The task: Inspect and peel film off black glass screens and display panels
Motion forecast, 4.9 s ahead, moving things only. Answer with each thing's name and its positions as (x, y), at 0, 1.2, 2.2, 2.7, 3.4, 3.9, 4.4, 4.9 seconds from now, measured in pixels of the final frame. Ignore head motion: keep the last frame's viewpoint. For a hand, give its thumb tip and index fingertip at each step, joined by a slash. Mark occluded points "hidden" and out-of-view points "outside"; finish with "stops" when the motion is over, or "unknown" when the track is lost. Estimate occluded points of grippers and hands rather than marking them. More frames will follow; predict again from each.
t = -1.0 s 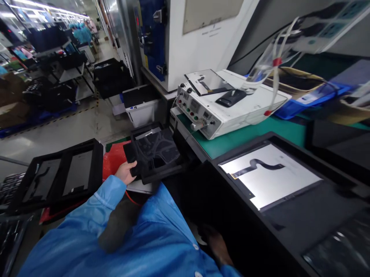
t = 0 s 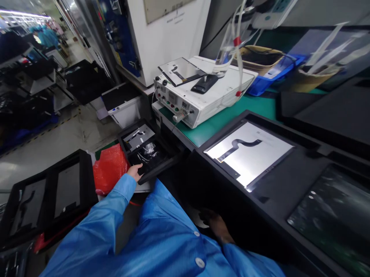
dark glossy film sheet: (148, 156) (152, 149) (154, 155) stops
black display panel with silver back and flex cable: (139, 137) (139, 137) (141, 135) (139, 135) (136, 135) (183, 202) (188, 239) (190, 237)
left hand: (143, 163)/(142, 162) (157, 168)/(153, 155) (140, 147)/(138, 139) (132, 138)/(134, 132) (124, 140)/(126, 141) (156, 192)/(157, 193) (156, 207)/(157, 217) (158, 209)/(154, 222)

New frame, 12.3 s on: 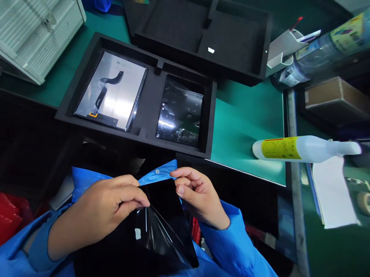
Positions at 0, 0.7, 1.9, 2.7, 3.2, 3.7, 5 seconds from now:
black display panel with silver back and flex cable: (138, 235) (136, 235) (134, 245) (131, 248) hidden hidden (88, 182)
left hand: (136, 197)/(145, 208) (136, 197)/(146, 209) (134, 207)/(148, 220) (134, 203)/(147, 215) unknown
right hand: (176, 187)/(171, 176) (174, 189)/(174, 177) (172, 170)/(177, 200) (181, 193)/(177, 188) unknown

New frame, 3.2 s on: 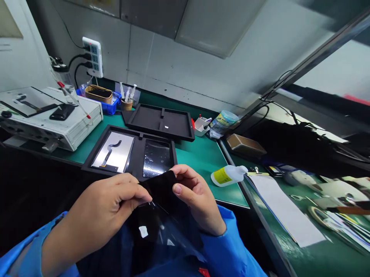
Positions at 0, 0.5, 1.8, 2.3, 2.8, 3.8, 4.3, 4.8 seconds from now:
dark glossy film sheet: hidden hidden hidden hidden hidden (35, 216) (44, 209) (23, 219)
black display panel with silver back and flex cable: (147, 235) (146, 240) (101, 205) (158, 161) (159, 160) (157, 157) stops
right hand: (173, 186)/(170, 177) (171, 193)/(169, 183) (143, 217)/(134, 216) (172, 176)/(167, 174) (172, 170)/(171, 166) (127, 214)/(129, 215) (129, 212)/(126, 218) unknown

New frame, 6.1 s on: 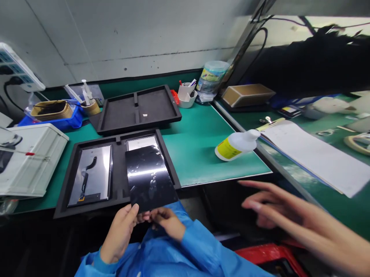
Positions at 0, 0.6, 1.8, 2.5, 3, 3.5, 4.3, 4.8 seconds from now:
black glass screen with protective film: (149, 178) (139, 224) outside outside outside outside outside outside
left hand: (138, 203)/(146, 210) (124, 250)/(127, 249) (120, 234)/(123, 220) (121, 240)/(124, 219) (128, 233)/(127, 216) (125, 236)/(127, 221) (127, 242)/(128, 227) (130, 250)/(131, 233)
right hand: (180, 204)/(177, 208) (151, 235)/(148, 246) outside/(121, 255) outside/(124, 275) (135, 260)/(119, 246) (130, 266)/(115, 244) (133, 272)/(114, 245) (137, 271)/(117, 253)

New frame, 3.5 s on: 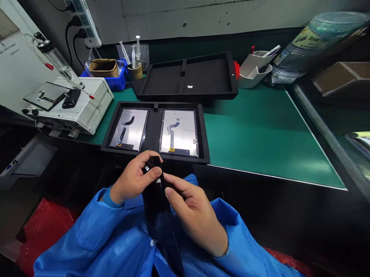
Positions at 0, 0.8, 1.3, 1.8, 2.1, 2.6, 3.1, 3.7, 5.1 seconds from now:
left hand: (164, 168)/(161, 163) (164, 172)/(163, 167) (167, 176)/(166, 169) (168, 177)/(165, 171) (167, 177)/(164, 171) (169, 172)/(166, 165) (167, 166)/(165, 158) (166, 165)/(163, 163) (165, 167)/(164, 160)
right hand: (164, 187)/(152, 173) (166, 191)/(152, 172) (169, 192)/(154, 177) (169, 196)/(153, 180) (168, 193)/(154, 180) (169, 189)/(157, 176) (171, 176)/(159, 175) (176, 192)/(173, 171) (173, 180)/(166, 183)

